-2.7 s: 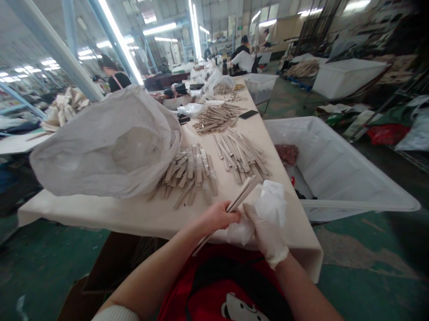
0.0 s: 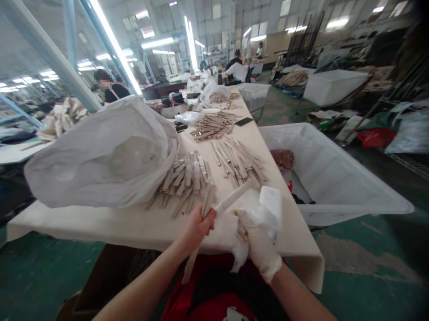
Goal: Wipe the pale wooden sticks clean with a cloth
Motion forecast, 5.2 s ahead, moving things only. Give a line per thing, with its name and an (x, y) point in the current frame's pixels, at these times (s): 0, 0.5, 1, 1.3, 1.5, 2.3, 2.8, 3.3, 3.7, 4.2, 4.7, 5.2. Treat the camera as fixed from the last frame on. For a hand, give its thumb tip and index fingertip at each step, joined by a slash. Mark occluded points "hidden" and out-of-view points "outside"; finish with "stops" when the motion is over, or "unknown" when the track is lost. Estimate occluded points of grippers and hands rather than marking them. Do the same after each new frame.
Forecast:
white cloth: (247, 227) (245, 226) (244, 235) (244, 240) (257, 232) (271, 210) (257, 219) (260, 217) (264, 215) (250, 232) (243, 237) (243, 239)
bunch of pale wooden sticks: (209, 210) (195, 199) (230, 202) (225, 205) (223, 216) (231, 245) (225, 229) (223, 223) (227, 220) (182, 177) (226, 207) (229, 208)
left hand: (215, 209)/(213, 213) (207, 194)/(206, 201) (236, 215)/(232, 219) (236, 208)/(231, 212) (231, 218)/(231, 226) (242, 239)/(243, 249) (238, 229)/(238, 237) (228, 229)/(222, 239) (225, 226)/(219, 239) (190, 182)/(190, 189) (234, 220)/(231, 225) (237, 222)/(232, 225)
right hand: (240, 213)/(233, 216) (245, 207)/(237, 203) unknown

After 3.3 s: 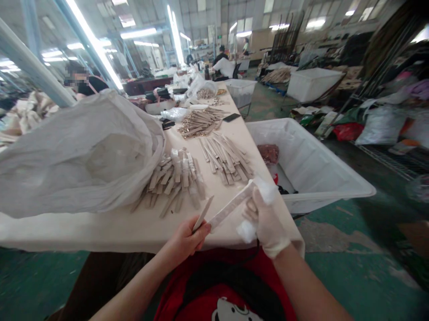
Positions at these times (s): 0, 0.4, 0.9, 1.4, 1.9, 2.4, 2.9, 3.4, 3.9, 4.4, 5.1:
white cloth: (245, 210) (247, 208) (235, 225) (228, 231) (229, 233) (244, 219) (250, 220) (255, 221) (246, 238) (226, 242) (243, 226)
bunch of pale wooden sticks: (209, 219) (213, 215) (167, 175) (212, 203) (215, 204) (218, 222) (209, 244) (218, 224) (229, 222) (230, 205) (172, 168)
left hand: (214, 224)/(209, 234) (211, 222)/(205, 235) (175, 181)/(176, 187) (220, 215)/(217, 220) (223, 217)/(219, 220) (219, 224)/(222, 239) (226, 228)/(225, 250) (207, 234)/(206, 247) (216, 231)/(214, 246) (217, 220)/(214, 232) (180, 173)/(179, 177)

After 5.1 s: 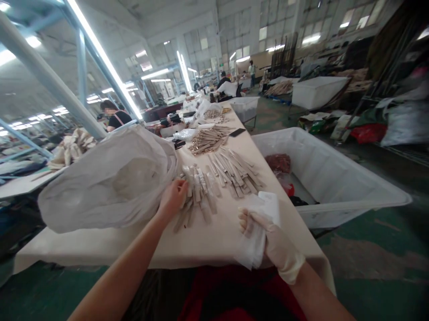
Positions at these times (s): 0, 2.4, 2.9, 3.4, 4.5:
white cloth: (255, 237) (309, 207) (257, 224) (258, 232) hidden
single pale wooden stick: hidden (258, 221) (250, 207) (228, 196) hidden
left hand: (193, 186)/(193, 190) (240, 237)/(245, 251) (235, 229)/(236, 235) (215, 206)/(216, 209) (144, 177)/(148, 177)
right hand: (250, 214)/(245, 209) (280, 198)/(280, 214) (247, 216)/(244, 221) (249, 210)/(242, 210) unknown

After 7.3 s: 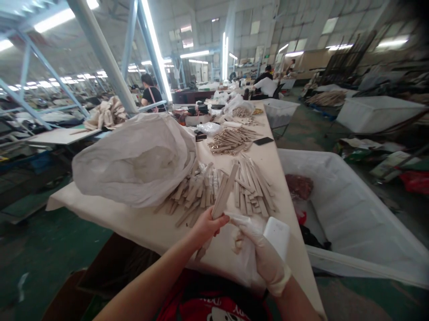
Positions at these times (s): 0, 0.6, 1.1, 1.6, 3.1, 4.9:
white cloth: (248, 245) (236, 253) (237, 221) (260, 213) (253, 211) (238, 226)
bunch of pale wooden sticks: (219, 205) (227, 199) (230, 192) (212, 218) (199, 230) (201, 192)
left hand: (230, 218)/(222, 218) (228, 220)/(225, 216) (234, 208)/(229, 205) (215, 230)/(209, 233) (203, 236)/(197, 248) (212, 202)/(208, 204)
right hand: (241, 226)/(233, 222) (227, 232)/(222, 237) (230, 222)/(231, 230) (259, 197)/(257, 202) (252, 201)/(248, 205) (239, 210)/(234, 206)

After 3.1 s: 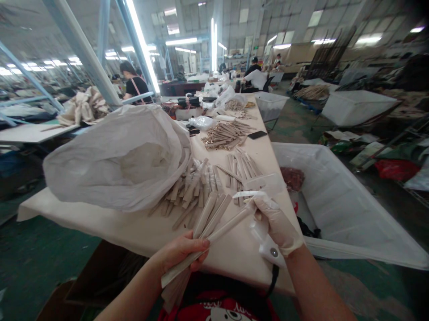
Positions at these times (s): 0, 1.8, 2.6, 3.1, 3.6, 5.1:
white cloth: (258, 210) (242, 226) (235, 235) (233, 233) (251, 223) (237, 241)
bunch of pale wooden sticks: (202, 235) (200, 192) (221, 195) (220, 188) (216, 225) (214, 217)
left hand: (208, 243)/(202, 256) (212, 202)/(208, 205) (231, 205)/(226, 201) (229, 198)/(225, 196) (221, 232)/(217, 239) (223, 229)/(216, 231)
right hand: (257, 199)/(252, 203) (242, 209)/(237, 205) (226, 230)/(221, 226) (220, 234)/(224, 239) (250, 200)/(247, 206) (233, 210)/(229, 218)

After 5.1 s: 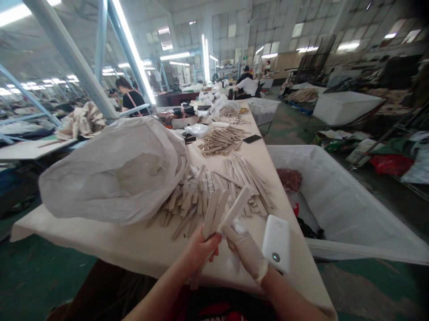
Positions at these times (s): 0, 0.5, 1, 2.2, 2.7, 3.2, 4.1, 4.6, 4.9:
white cloth: (235, 248) (242, 233) (257, 234) (266, 231) (262, 233) (250, 249) (245, 234) (237, 235) (254, 220)
bunch of pale wooden sticks: (212, 225) (210, 214) hidden hidden hidden hidden hidden hidden hidden
bunch of pale wooden sticks: hidden hidden hidden (228, 176) (221, 185) (217, 214) (225, 209) (222, 206) (208, 224)
left hand: (221, 237)/(214, 239) (219, 225)/(216, 227) unknown
right hand: (230, 216)/(226, 225) (239, 206)/(234, 214) (254, 200)/(246, 200) (270, 201)/(262, 198) (265, 207)/(257, 202) (245, 216)/(238, 215) (246, 209)/(236, 205) (230, 224)/(225, 222) (243, 209)/(244, 217)

